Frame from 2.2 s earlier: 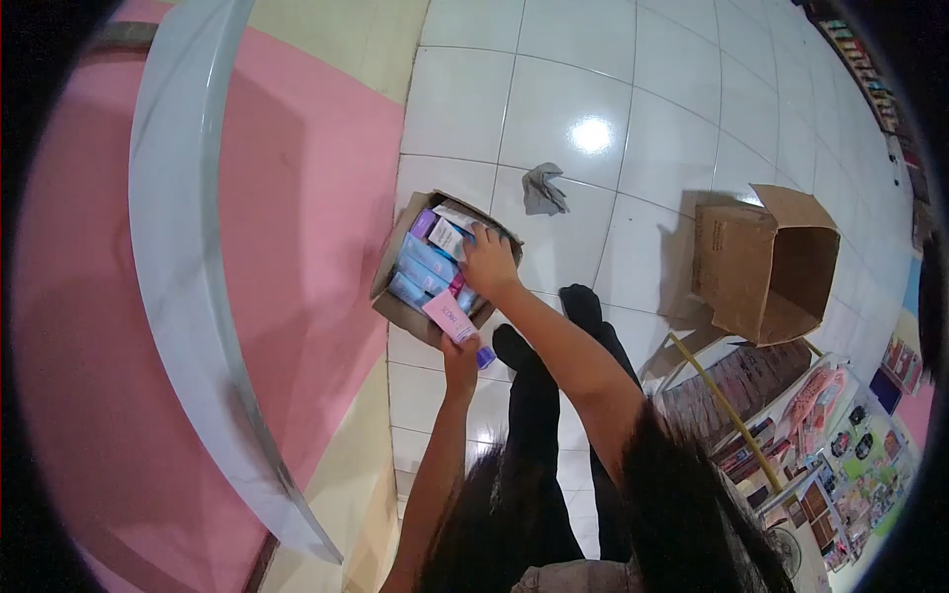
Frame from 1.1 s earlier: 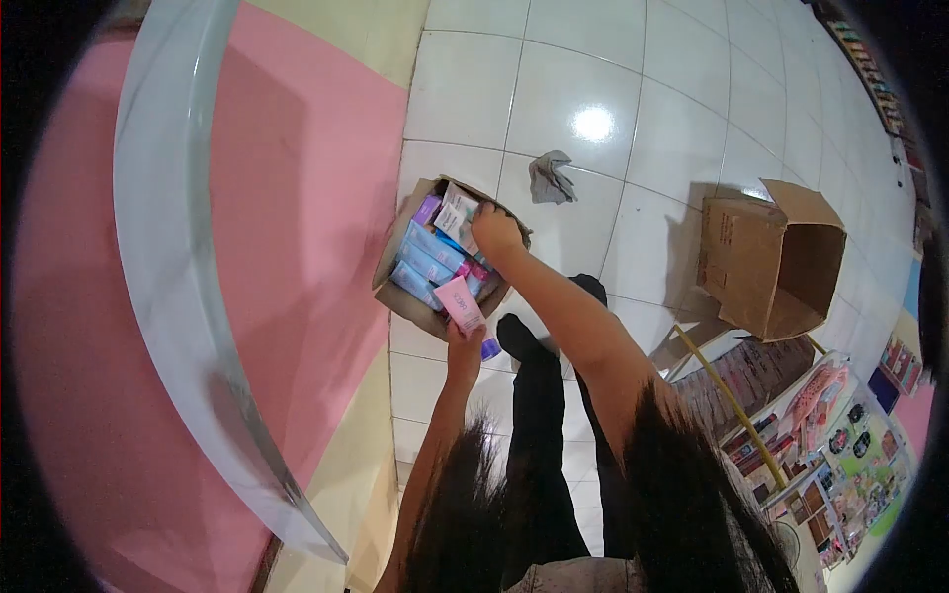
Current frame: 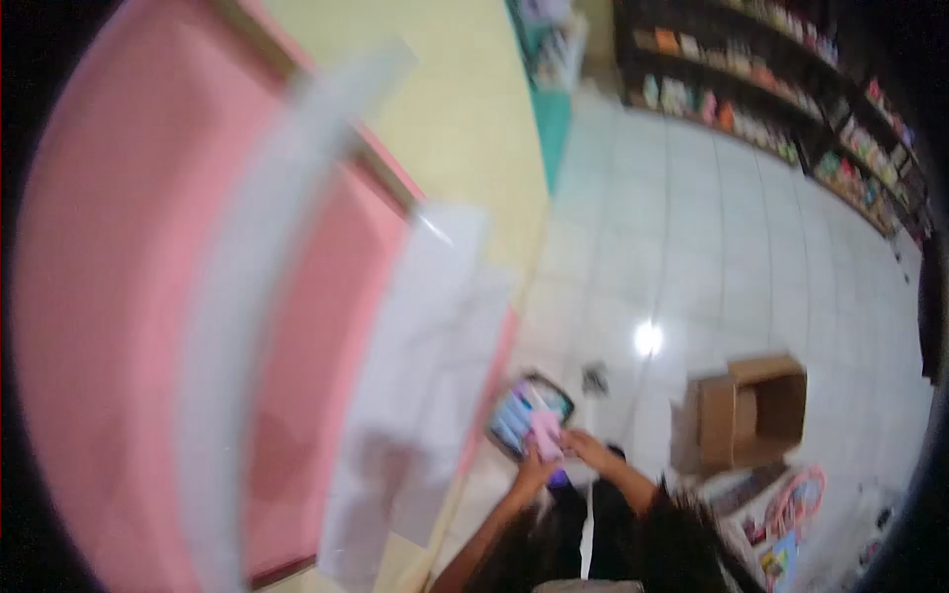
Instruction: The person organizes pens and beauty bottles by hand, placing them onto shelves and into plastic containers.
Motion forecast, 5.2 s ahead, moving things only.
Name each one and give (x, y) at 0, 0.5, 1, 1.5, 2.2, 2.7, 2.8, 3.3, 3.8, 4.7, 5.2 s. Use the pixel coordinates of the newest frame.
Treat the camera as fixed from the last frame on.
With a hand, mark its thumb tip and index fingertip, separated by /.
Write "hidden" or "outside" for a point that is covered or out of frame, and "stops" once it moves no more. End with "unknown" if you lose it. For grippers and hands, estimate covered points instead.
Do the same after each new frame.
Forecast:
pink tube with purple cap: (549, 442) (586, 333) (686, 198) (698, 213) (662, 300) (580, 439) (565, 426) (542, 399) stops
pair of orange tubes: hidden hidden hidden hidden hidden (549, 482) (543, 469) (535, 418) (530, 406) (526, 419) (526, 419)
gray cleaning cloth: (595, 380) (595, 380) (595, 380) (595, 380) (595, 380) (595, 380) (595, 380) (595, 380) (595, 380) (601, 437) (484, 527)
right hand: (562, 436)/(553, 436) (613, 340)/(595, 343) (732, 177)/(713, 186) (732, 187)/(717, 194) (683, 291)/(670, 296) (570, 436)/(586, 419) (559, 426)/(568, 408) (580, 405)/(577, 397) (595, 383)/(595, 367) (597, 435)/(595, 418) (529, 569)/(496, 520)

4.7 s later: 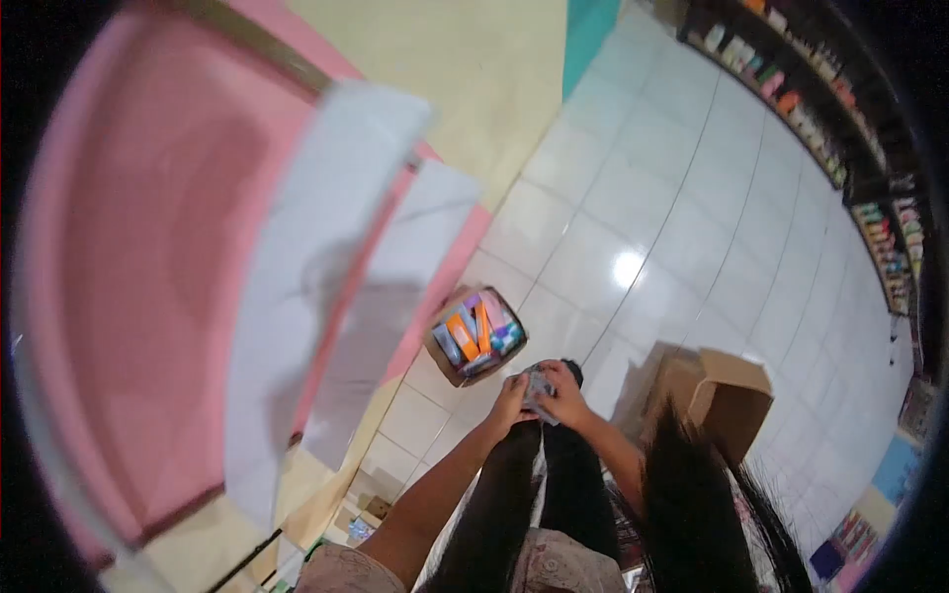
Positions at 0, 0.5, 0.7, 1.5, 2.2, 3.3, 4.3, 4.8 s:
gray cleaning cloth: (540, 393) (362, 505) (305, 544) (261, 456) (344, 151) (242, 516) (246, 525) (287, 319)
left hand: (522, 374)/(528, 377) (328, 527)/(326, 493) (321, 591)/(266, 554) (283, 500)/(250, 482) (262, 536)/(243, 532) (232, 518)/(243, 497) (225, 529)/(224, 518) (236, 520)/(236, 492)
right hand: (534, 393)/(538, 372) outside/(353, 537) outside/(288, 565) (283, 483)/(266, 466) (309, 226)/(278, 111) (251, 546)/(223, 519) (250, 536)/(228, 517) (270, 364)/(245, 306)

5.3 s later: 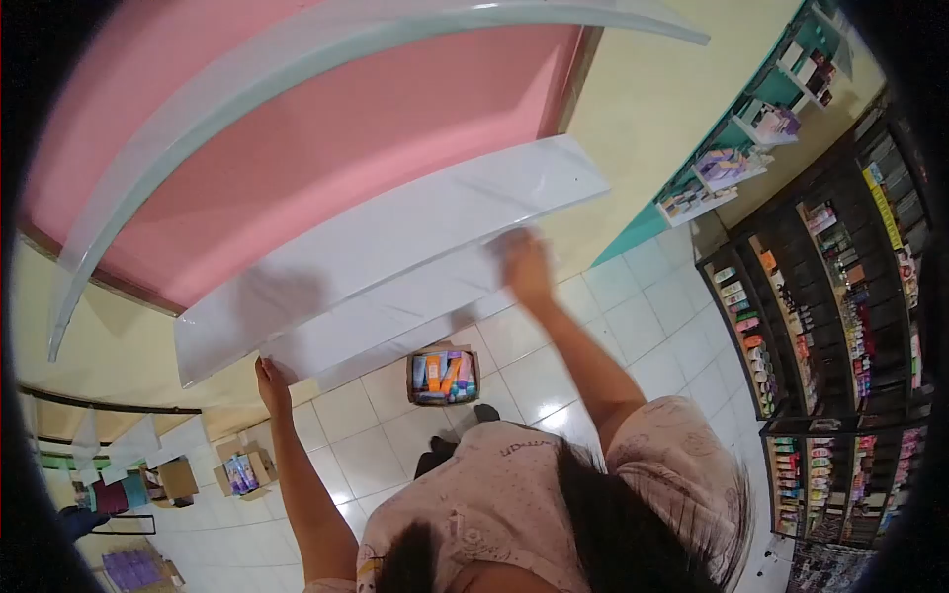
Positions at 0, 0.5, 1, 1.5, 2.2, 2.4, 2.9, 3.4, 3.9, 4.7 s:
gray cleaning cloth: (513, 251) (501, 255) (510, 258) (222, 431) (261, 374) (407, 295) (582, 226) (461, 266) (284, 356) hidden
left hand: (264, 358)/(261, 353) (261, 361)/(268, 359) (266, 359)/(277, 351) (226, 393)/(244, 375) (252, 370)/(272, 359) (268, 358)/(274, 351) (262, 360)/(265, 359) (261, 361)/(264, 360) (258, 392)/(289, 382) (320, 482)/(340, 472)
right hand: (507, 260)/(506, 237) (491, 265)/(500, 236) (498, 265)/(507, 242) (231, 439)/(218, 431) (278, 393)/(262, 384) (413, 311)/(396, 294) (588, 239)/(587, 218) (465, 283)/(453, 270) (291, 380)/(277, 366) (393, 352)/(399, 337)

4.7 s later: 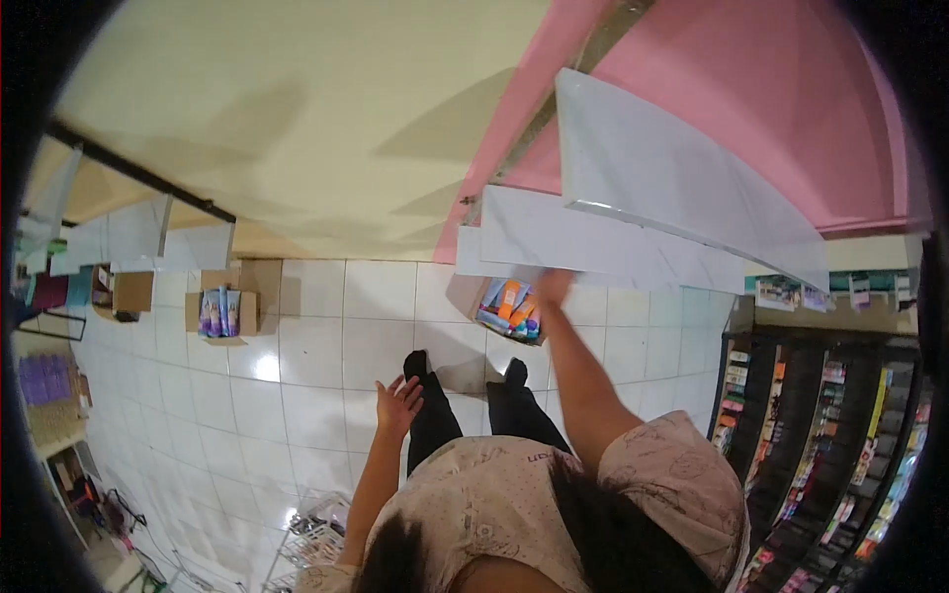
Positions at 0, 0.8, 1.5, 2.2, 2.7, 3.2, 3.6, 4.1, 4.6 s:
gray cleaning cloth: hidden hidden (675, 278) (453, 267) (489, 281) (523, 294) (699, 339) (824, 251) (824, 261)
left hand: (377, 379)/(404, 374) (489, 376)/(503, 381) (486, 239)/(469, 206) (489, 259)/(484, 208) (486, 259)/(463, 211) (502, 259)/(477, 217) (449, 221)/(436, 188) (534, 148)/(526, 70) (576, 173)/(563, 73)
right hand: (545, 271)/(555, 259) (655, 284)/(657, 276) (663, 279)/(671, 265) (459, 275)/(446, 254) (662, 279)/(664, 269) (523, 311)/(514, 302) (695, 339)/(697, 333) (817, 282)/(837, 254) (814, 277)/(821, 260)

